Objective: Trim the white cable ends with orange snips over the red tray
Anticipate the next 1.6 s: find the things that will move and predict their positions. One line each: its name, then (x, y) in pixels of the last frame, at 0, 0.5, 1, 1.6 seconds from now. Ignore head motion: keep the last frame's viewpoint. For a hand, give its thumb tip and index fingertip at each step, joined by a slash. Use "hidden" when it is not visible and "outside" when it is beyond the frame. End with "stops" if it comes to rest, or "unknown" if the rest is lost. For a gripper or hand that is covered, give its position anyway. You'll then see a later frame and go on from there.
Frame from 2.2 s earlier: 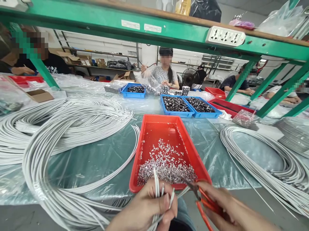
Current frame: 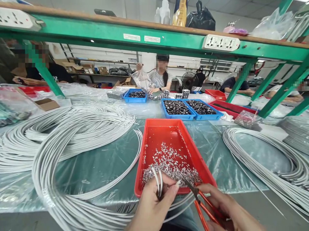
bunch of white cables: (160, 188) (163, 190) (165, 192) (168, 186)
left hand: (176, 184)/(173, 191) (181, 191)/(177, 193) (172, 198)/(170, 219) (190, 190)/(181, 196)

